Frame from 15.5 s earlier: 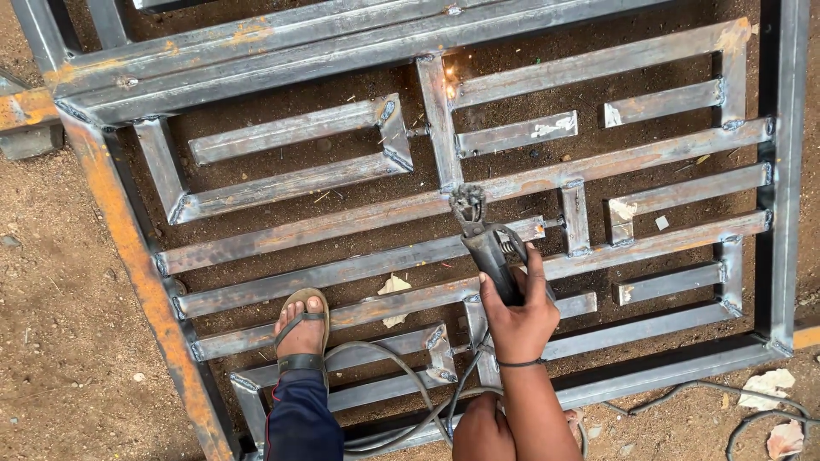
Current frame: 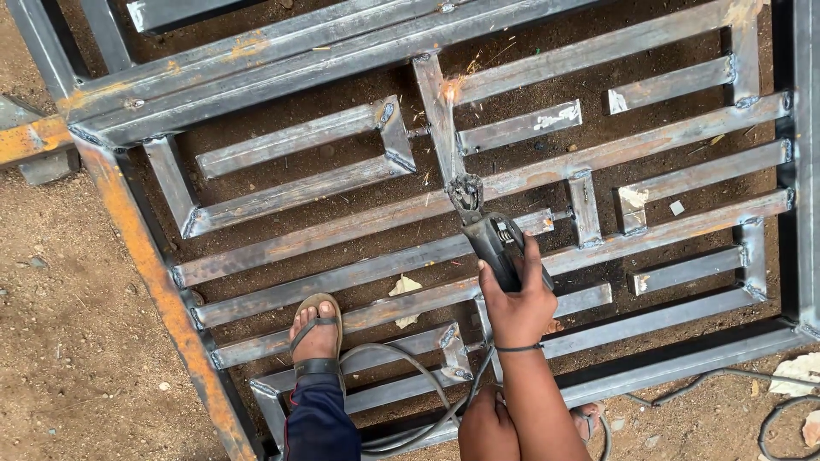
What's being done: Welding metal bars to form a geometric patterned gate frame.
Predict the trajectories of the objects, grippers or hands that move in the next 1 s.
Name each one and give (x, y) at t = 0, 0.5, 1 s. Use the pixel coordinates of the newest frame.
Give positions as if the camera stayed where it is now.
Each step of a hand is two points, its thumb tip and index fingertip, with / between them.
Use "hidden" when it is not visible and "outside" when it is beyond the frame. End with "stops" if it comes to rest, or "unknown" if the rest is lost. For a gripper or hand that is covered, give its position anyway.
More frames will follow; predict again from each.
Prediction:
black welding electrode holder with rod: (487, 238) (485, 236) (496, 257)
right hand: (482, 262)/(529, 232) (482, 262)/(528, 234) (487, 296)/(541, 275)

